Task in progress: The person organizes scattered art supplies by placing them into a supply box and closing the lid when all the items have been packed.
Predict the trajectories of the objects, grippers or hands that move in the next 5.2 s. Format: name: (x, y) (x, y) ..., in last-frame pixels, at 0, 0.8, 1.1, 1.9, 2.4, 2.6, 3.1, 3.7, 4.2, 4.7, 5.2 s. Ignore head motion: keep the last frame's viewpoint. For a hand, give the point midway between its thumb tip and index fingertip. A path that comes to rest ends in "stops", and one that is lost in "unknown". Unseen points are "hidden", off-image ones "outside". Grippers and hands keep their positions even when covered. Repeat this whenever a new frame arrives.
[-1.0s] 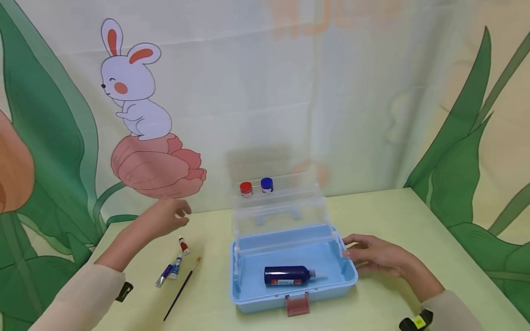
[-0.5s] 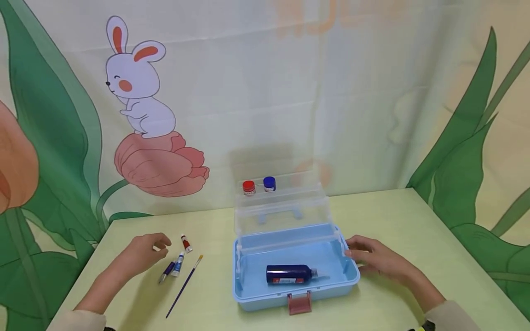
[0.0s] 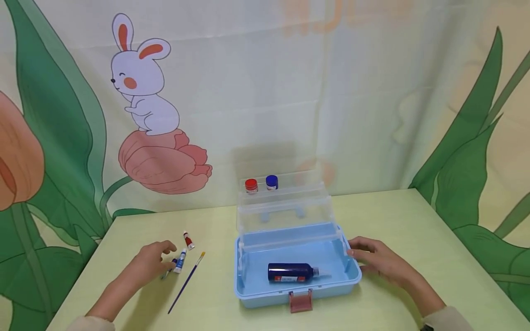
purple paint tube: (168, 270) (172, 264) (173, 264) (171, 261) (179, 248) (182, 245) (197, 237) (225, 227) (239, 223) (246, 218) (254, 213)
left hand: (180, 248) (182, 255) (182, 254) (180, 251) (189, 243) (191, 240) (204, 232) (229, 224) (240, 220) (246, 215) (253, 211)

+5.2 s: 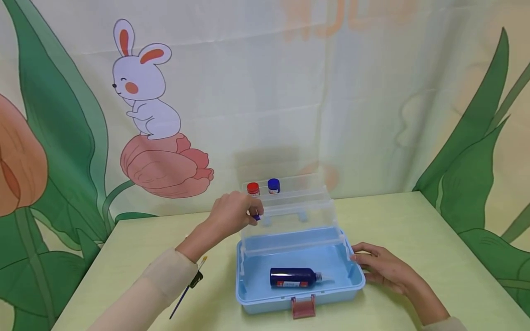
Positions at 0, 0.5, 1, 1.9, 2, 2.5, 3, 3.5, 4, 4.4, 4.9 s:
purple paint tube: (255, 217) (264, 214) (267, 215) (272, 224) (273, 226) (278, 229) (278, 229) (278, 229) (274, 240) stops
left hand: (254, 214) (262, 211) (265, 212) (267, 222) (268, 224) (272, 227) (272, 228) (273, 228) (273, 224) (259, 212) (203, 230)

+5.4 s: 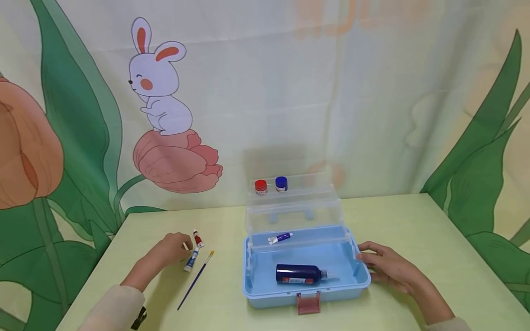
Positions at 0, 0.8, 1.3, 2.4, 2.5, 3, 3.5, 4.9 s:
light blue paint tube: (192, 260) (192, 258) (192, 259) (203, 249) (205, 247) (209, 241) (214, 241) (229, 233)
left hand: (194, 243) (200, 247) (200, 247) (205, 242) (206, 241) (212, 236) (216, 237) (229, 229)

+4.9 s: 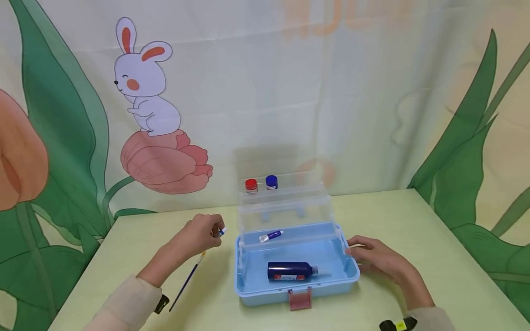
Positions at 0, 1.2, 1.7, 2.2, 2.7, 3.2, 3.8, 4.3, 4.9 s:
light blue paint tube: (220, 233) (240, 225) (257, 219) (263, 217) (267, 217) (268, 218) (272, 215) (277, 214) (286, 213)
left hand: (220, 229) (240, 223) (253, 217) (258, 215) (261, 216) (261, 216) (264, 213) (268, 210) (277, 209)

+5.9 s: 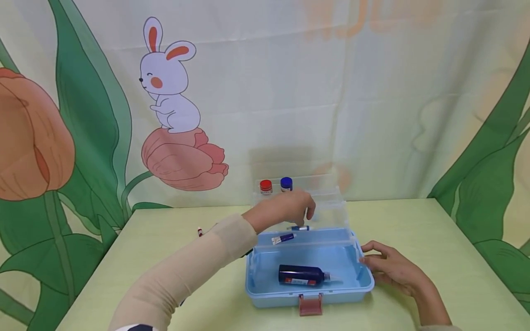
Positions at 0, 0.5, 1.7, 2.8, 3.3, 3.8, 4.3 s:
left hand: (295, 218) (261, 214) (203, 223) (206, 228) stops

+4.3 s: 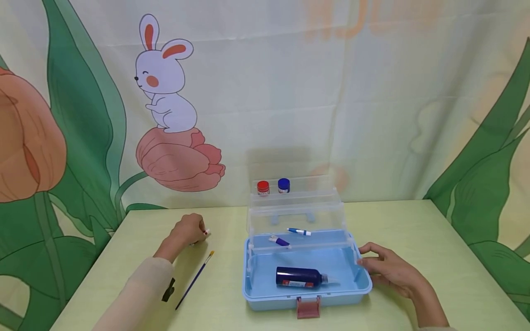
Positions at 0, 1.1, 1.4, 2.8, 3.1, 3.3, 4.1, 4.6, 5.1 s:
red paint tube: (205, 233) (209, 228) (210, 227) (224, 224) (227, 224) (230, 224) (246, 226) (260, 226) (272, 227)
left hand: (206, 228) (209, 223) (210, 222) (222, 221) (225, 221) (226, 221) (242, 223) (253, 224) (265, 224)

